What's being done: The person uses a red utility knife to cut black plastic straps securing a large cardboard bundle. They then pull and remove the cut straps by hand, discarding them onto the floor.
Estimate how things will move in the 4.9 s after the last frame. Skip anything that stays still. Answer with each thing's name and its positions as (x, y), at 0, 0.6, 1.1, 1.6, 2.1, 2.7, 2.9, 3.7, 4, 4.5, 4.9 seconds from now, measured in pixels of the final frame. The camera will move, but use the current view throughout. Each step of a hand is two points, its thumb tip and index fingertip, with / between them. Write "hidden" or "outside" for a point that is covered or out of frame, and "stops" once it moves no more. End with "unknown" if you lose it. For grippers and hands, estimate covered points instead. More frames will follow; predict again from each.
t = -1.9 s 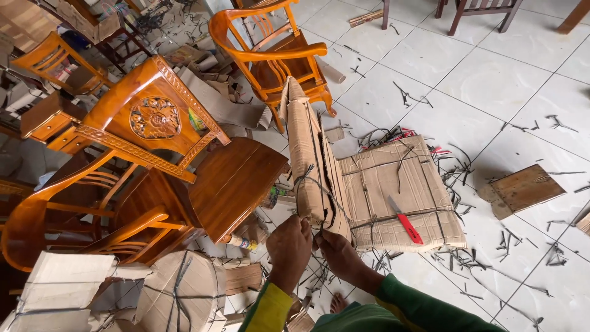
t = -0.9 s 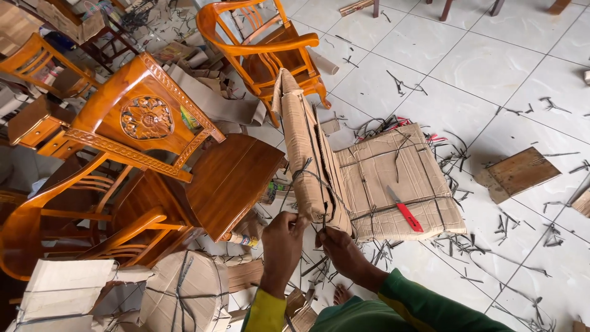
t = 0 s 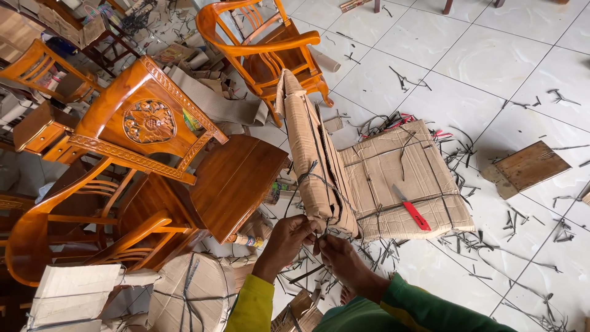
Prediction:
black plastic strap: (321, 232) (336, 236) (330, 231) (332, 233) (332, 214) (335, 214) (338, 208) (335, 195) (340, 196) (343, 208) (335, 225)
left hand: (317, 222)/(321, 230) (319, 220)/(322, 233) (321, 229)/(316, 223) (320, 230)/(316, 229) (341, 219)/(348, 225) (340, 217)/(347, 214) (340, 211)/(347, 212) (335, 207)/(338, 214) (343, 201)/(348, 202) (323, 221)/(312, 225) (321, 223)/(320, 220)
right hand: (322, 241)/(319, 257) (338, 258)/(332, 268) (338, 273)/(339, 284) (338, 270)/(337, 271) (351, 283)/(361, 288) (367, 249)/(350, 235) (356, 221)/(357, 230) (339, 180)/(346, 178) (348, 183)/(356, 186) (362, 199)/(370, 202) (366, 236)/(368, 240)

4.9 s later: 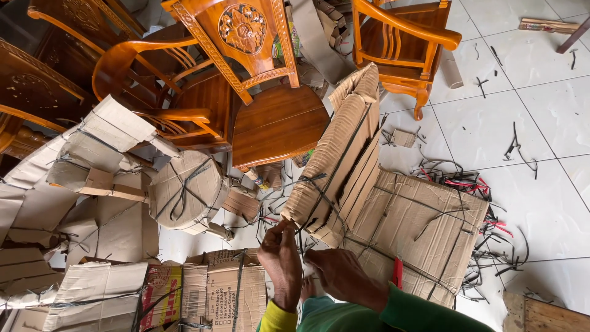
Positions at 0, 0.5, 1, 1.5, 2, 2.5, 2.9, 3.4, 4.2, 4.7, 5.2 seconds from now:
black plastic strap: (301, 236) (296, 238) (309, 237) (329, 234) (322, 231) (326, 228) (329, 229) (331, 230) (321, 218) (306, 235) (305, 241)
left hand: (289, 227)/(292, 222) (286, 236)/(290, 225) (304, 241)/(311, 241) (326, 249)/(331, 246) (316, 232)/(317, 251) (323, 238)/(328, 242) (324, 237)/(331, 238) (323, 240)/(327, 247) (299, 246)/(303, 245) (304, 243)/(307, 243) (302, 233)/(296, 251)
right hand: (320, 265)/(317, 270) (317, 273)/(312, 276) (322, 268)/(326, 272) (337, 232)/(337, 242) (329, 237)/(332, 247) (322, 221)/(319, 216) (332, 223)/(323, 221) (340, 218)/(331, 223) (291, 254)/(286, 235) (309, 239)/(308, 237) (316, 240)/(318, 245)

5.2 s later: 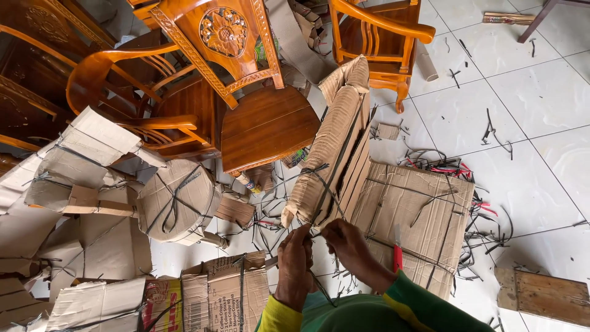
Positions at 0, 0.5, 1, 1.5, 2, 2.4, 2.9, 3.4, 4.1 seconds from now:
black plastic strap: (312, 234) (318, 229) (303, 230) (310, 214) (309, 216) (308, 212) (309, 219) (311, 218) (312, 226)
left hand: (309, 226)/(305, 244) (316, 235)/(308, 244) (314, 238)/(315, 243) (292, 229)/(297, 238) (301, 231)/(309, 235) (291, 217)/(292, 231) (286, 215)/(293, 226) (287, 213)/(292, 226) (307, 225)/(307, 235)
right hand: (321, 232)/(324, 238) (318, 217)/(318, 227) (306, 238)/(307, 230) (332, 191)/(328, 199) (338, 198)/(333, 208) (332, 175)/(330, 186) (336, 228)/(325, 229) (329, 221)/(324, 236) (329, 236)/(318, 248)

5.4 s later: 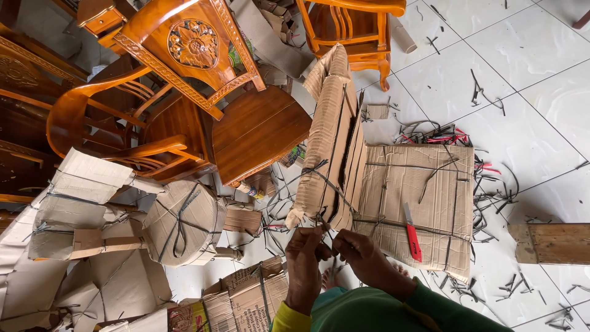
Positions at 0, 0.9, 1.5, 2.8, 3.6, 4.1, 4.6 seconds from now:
black plastic strap: (325, 230) (324, 227) (325, 225) (323, 222) stops
right hand: (334, 242)/(340, 254) (333, 239)/(327, 251) (324, 223)/(322, 230) (324, 231)/(327, 233) (327, 226)/(331, 227) stops

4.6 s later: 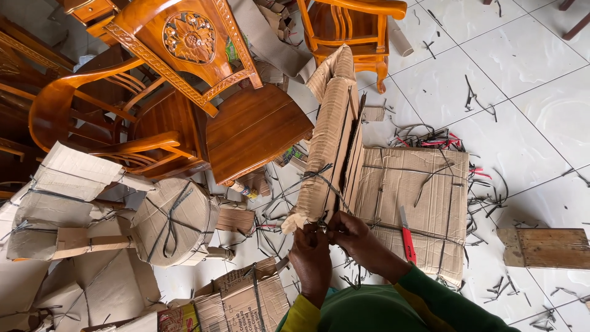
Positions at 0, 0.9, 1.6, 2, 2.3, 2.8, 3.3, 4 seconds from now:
red utility knife: (407, 237) (407, 237) (407, 237) (407, 237) (407, 237) (407, 237) (416, 229) (413, 230)
black plastic strap: (322, 224) (323, 227) (325, 223) (325, 224) (321, 231) (316, 234) (309, 237) (311, 237)
left hand: (318, 233)/(316, 238) (324, 236)/(324, 244) (305, 234)/(306, 243) (310, 239)/(308, 255) (317, 247)/(325, 248) (318, 242)/(310, 255) (315, 244)/(311, 241) (317, 249)/(321, 250)
right hand: (327, 236)/(332, 236) (329, 237)/(333, 237) (342, 215)/(341, 222) (348, 223)/(345, 232) (328, 260)/(330, 271) (389, 241)/(386, 240) (412, 246)/(422, 243) (401, 249)/(403, 246)

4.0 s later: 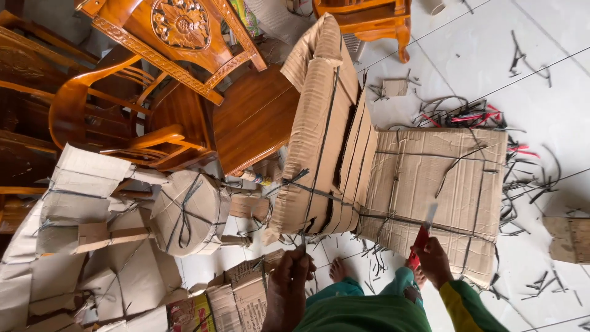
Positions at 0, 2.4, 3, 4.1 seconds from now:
red utility knife: (422, 236) outside outside outside
black plastic strap: (303, 242) (326, 248) stops
left hand: (305, 260)/(310, 260) outside (486, 310)/(488, 313) (516, 290)/(525, 301)
right hand: (415, 248)/(419, 244) outside outside (557, 123)/(554, 126)

